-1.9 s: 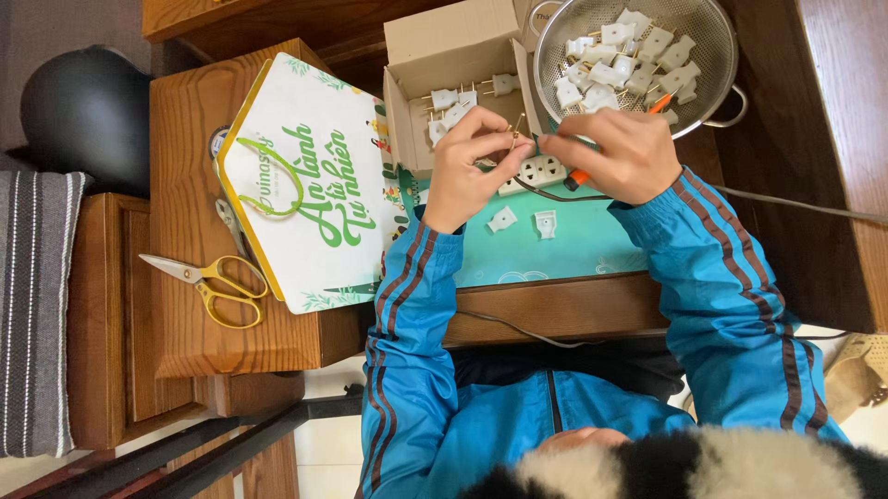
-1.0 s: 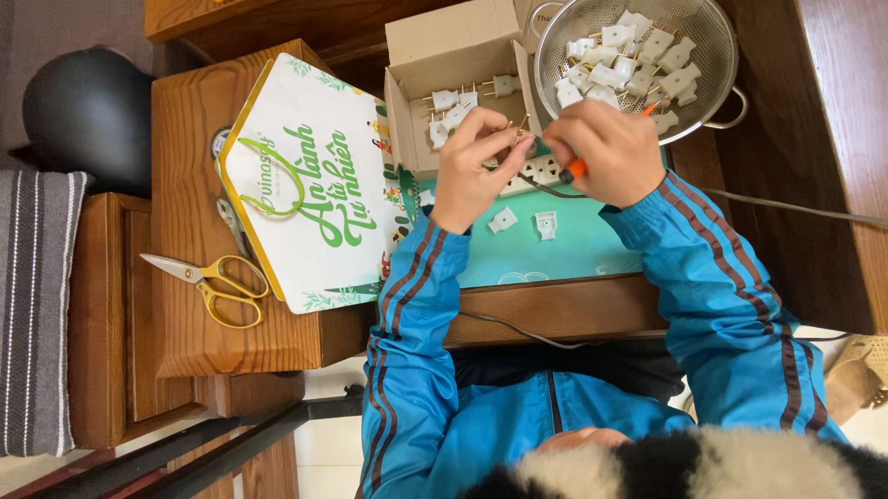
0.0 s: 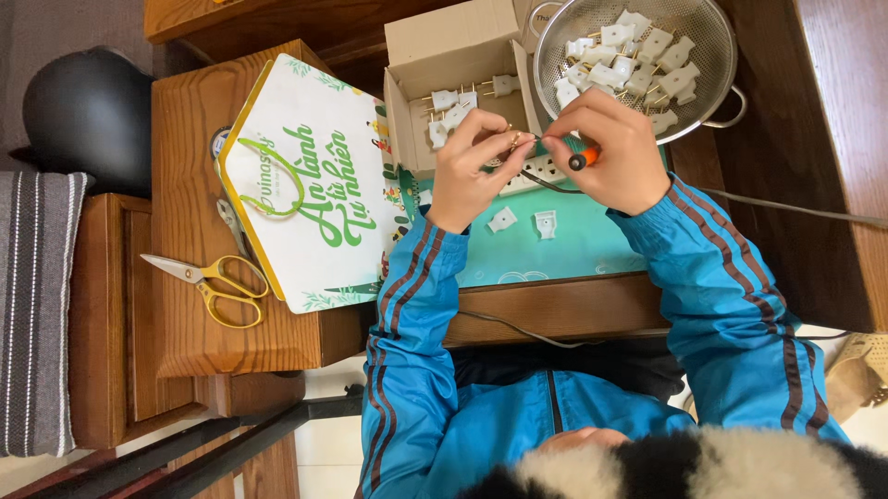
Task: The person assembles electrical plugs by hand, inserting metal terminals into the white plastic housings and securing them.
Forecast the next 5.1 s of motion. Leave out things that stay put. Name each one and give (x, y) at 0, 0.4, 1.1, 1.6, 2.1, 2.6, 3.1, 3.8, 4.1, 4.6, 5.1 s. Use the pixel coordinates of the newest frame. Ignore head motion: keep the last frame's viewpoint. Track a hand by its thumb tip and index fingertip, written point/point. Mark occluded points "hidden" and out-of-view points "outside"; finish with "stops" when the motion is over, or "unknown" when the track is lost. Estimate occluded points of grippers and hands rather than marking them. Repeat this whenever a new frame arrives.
orange screwdriver: (590, 155) (581, 164) (585, 149) (621, 136) (609, 145) (607, 142) (576, 153) (606, 140) (605, 143) (602, 140) (597, 143)
brass plug pin: (512, 134) (522, 120) (526, 132) (501, 120) (506, 132) (507, 131) (507, 134) (506, 138) (509, 139) (512, 136) (526, 156)
left hand: (529, 142)/(522, 143) (531, 143)/(539, 140) (543, 139)/(538, 132) (520, 138)/(524, 139) (522, 155)/(527, 148) (528, 154)/(529, 142) (531, 139)/(531, 136) (527, 146)/(529, 137) (527, 148)/(529, 140) (529, 143)/(532, 135) (533, 139)/(541, 135)

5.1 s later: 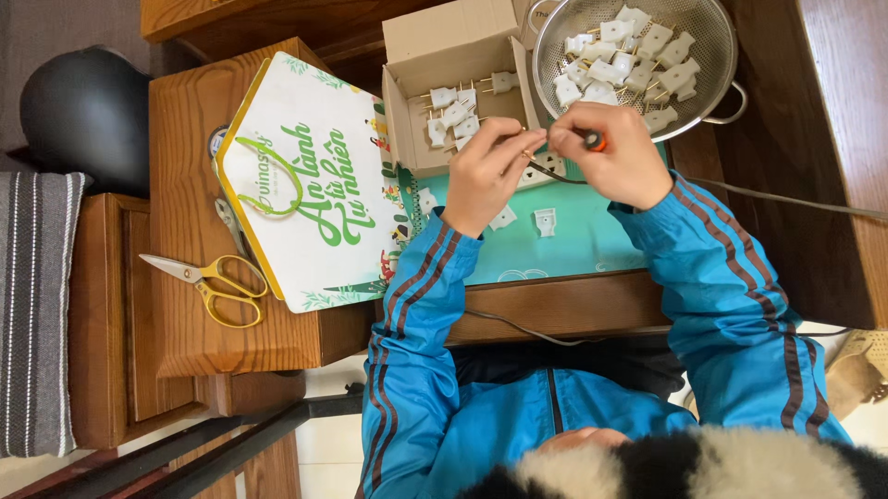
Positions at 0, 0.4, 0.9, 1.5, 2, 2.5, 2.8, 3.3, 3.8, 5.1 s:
orange screwdriver: (597, 140) (596, 141) (567, 156) (560, 157) (577, 139) (564, 160) (564, 166) (574, 153) (581, 148) (594, 125)
dark power cord: (572, 180) (570, 190) (566, 190) (557, 182) (565, 184) (561, 181) (554, 177) (562, 180) (564, 183) (571, 182)
brass plug pin: (526, 154) (499, 130) (496, 115) (499, 113) (494, 112) (503, 109) (500, 109) (500, 109) (495, 111) (478, 102)
brass plug pin: hidden hidden hidden hidden (538, 113) (527, 119) (520, 116) (525, 114) (525, 114) (506, 104)
left hand: (532, 137)/(541, 133) (534, 144)/(539, 134) (525, 133)/(531, 127) (526, 127)/(529, 127) (523, 120)/(526, 117) (526, 127)/(528, 125) (522, 127)/(524, 125) (523, 130)/(528, 121) (523, 130)/(525, 120) (505, 122)/(507, 112)
right hand: (553, 131)/(552, 149) (549, 124)/(542, 121) (540, 135)/(540, 126) (537, 127)/(537, 122) (549, 107)/(550, 111) (542, 119)/(535, 124) (549, 124)/(531, 130) (543, 120)/(532, 125) (540, 122)/(535, 115) (574, 121)/(588, 116)

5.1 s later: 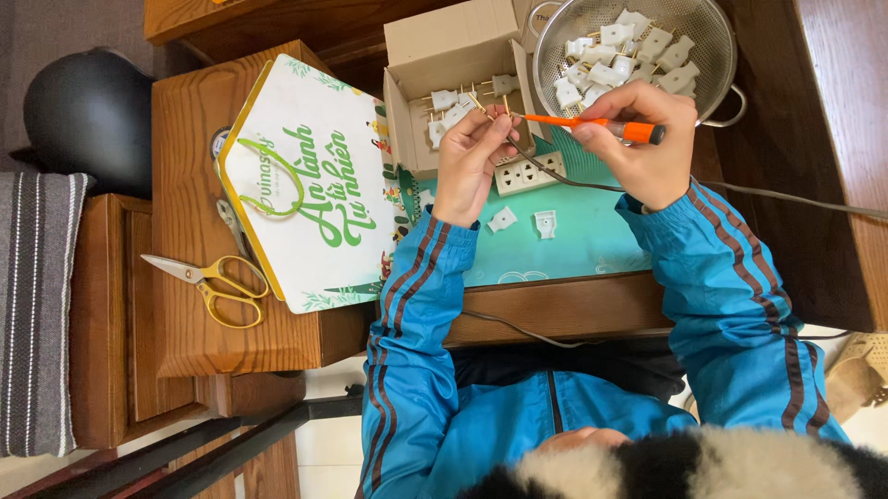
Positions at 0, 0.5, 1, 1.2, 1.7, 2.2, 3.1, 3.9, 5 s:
orange screwdriver: (594, 126) (590, 123) (587, 118) (587, 116) (579, 112) (574, 113) (575, 115) (577, 112) (538, 153)
dark power cord: (572, 183) (573, 176) (573, 175) (572, 177) (568, 176) (567, 175) (566, 171) (566, 169) (650, 188)
brass plug pin: (479, 104) (471, 104) (471, 106) (474, 105) (467, 103) (464, 102) (461, 102) (463, 102) (474, 124)
brass plug pin: (506, 105) (505, 106) (499, 105) (502, 105) (494, 102) (490, 101) (489, 101) (493, 101) hidden
left hand: (506, 124)/(507, 113) (504, 122)/(505, 113) (500, 119)/(499, 121) (503, 120)/(505, 114) (493, 118)/(495, 116) (492, 116)/(494, 105) (490, 116)/(490, 102) (494, 118)/(491, 101) (498, 116)/(479, 85)
right hand: (574, 123)/(588, 117) (561, 133)/(578, 117) (566, 117)/(597, 115) (610, 86)/(604, 111) (584, 100)/(599, 107) (587, 110)/(608, 85) (600, 99)/(604, 96) (587, 113)/(608, 102) (514, 163)/(524, 158)

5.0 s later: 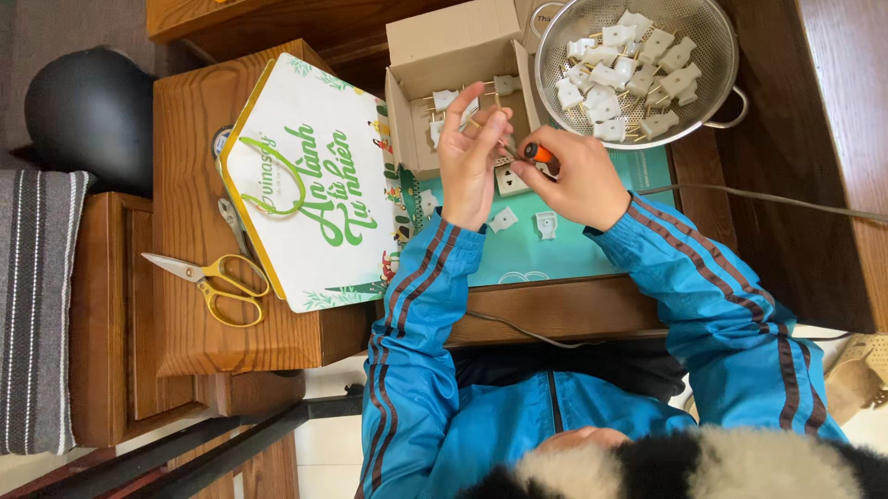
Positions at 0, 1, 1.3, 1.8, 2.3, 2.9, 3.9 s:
orange screwdriver: (540, 154) (580, 144) (578, 147) (580, 147) (579, 147) (564, 147) hidden
dark power cord: (652, 190) (653, 184) (653, 178) (654, 180) (654, 182) (733, 191) (658, 184)
brass plug pin: (476, 125) (546, 103) (540, 107) (542, 106) (541, 105) (519, 118) (526, 104)
brass plug pin: hidden (529, 122) (529, 123) (529, 121) (514, 115) (475, 99) (496, 116)
left hand: (500, 117)/(481, 86) (529, 137)/(525, 113) (531, 139)/(526, 119) (538, 136)/(532, 108) (520, 126)/(516, 94) (474, 114)/(475, 82) (506, 123)/(503, 102)
right hand: (515, 164)/(526, 159) (534, 131)/(557, 151) (539, 128)/(548, 138) (543, 134)/(543, 129) (543, 132)/(544, 130) (535, 141)/(520, 128) (559, 124)/(531, 99)

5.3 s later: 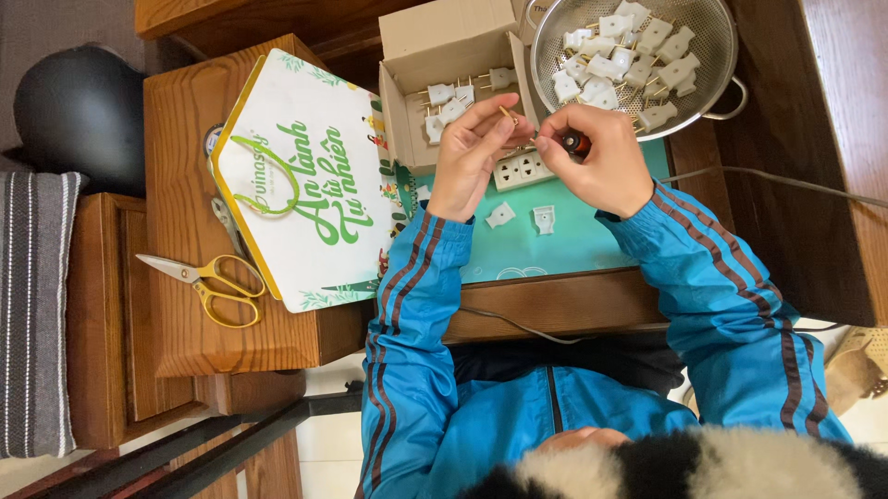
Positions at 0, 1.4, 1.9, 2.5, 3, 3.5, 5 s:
orange screwdriver: (576, 143) (578, 136) (579, 134) (580, 135) (585, 128) (590, 121) (611, 116)
dark power cord: (669, 179) (672, 180) (673, 180) (669, 182) (676, 183) (678, 182) (582, 172)
left hand: (511, 123)/(517, 98) (527, 132)/(526, 106) (528, 129)/(525, 105) (527, 124)/(536, 111) (526, 128)/(537, 118) (515, 123)/(525, 112) (508, 119)/(518, 113)
right hand: (541, 139)/(546, 145) (542, 133)/(546, 137) (542, 132)/(544, 132) (543, 124)/(545, 126) (536, 129)/(555, 130) (554, 116)/(555, 118) (583, 106)/(572, 108)

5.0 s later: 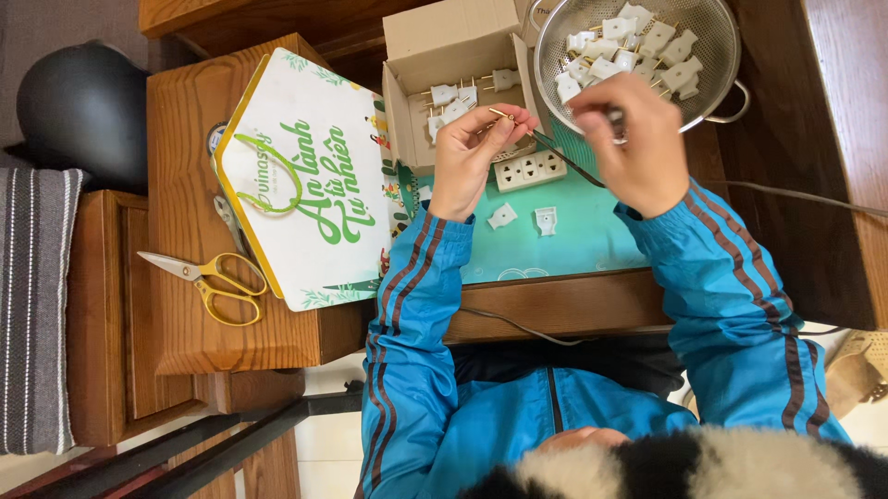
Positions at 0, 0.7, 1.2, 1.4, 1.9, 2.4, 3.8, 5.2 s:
orange screwdriver: (615, 118) (609, 131) (605, 129) (595, 129) stops
dark power cord: (586, 173) (592, 184) (592, 186) (592, 188) stops
brass plug pin: (504, 115) (510, 119) stops
left hand: (512, 120)/(522, 114) (519, 125)/(529, 117) (521, 127)/(529, 116) (524, 130)/(532, 120) (529, 133)/(536, 122) (527, 134)/(535, 122) stops
right hand: (587, 107)/(576, 110) (606, 130)/(631, 111) (599, 126)/(625, 110) (592, 128)/(617, 110) (595, 124)/(612, 109) (604, 117)/(622, 98) (586, 115)/(626, 106) (589, 123)/(616, 120)

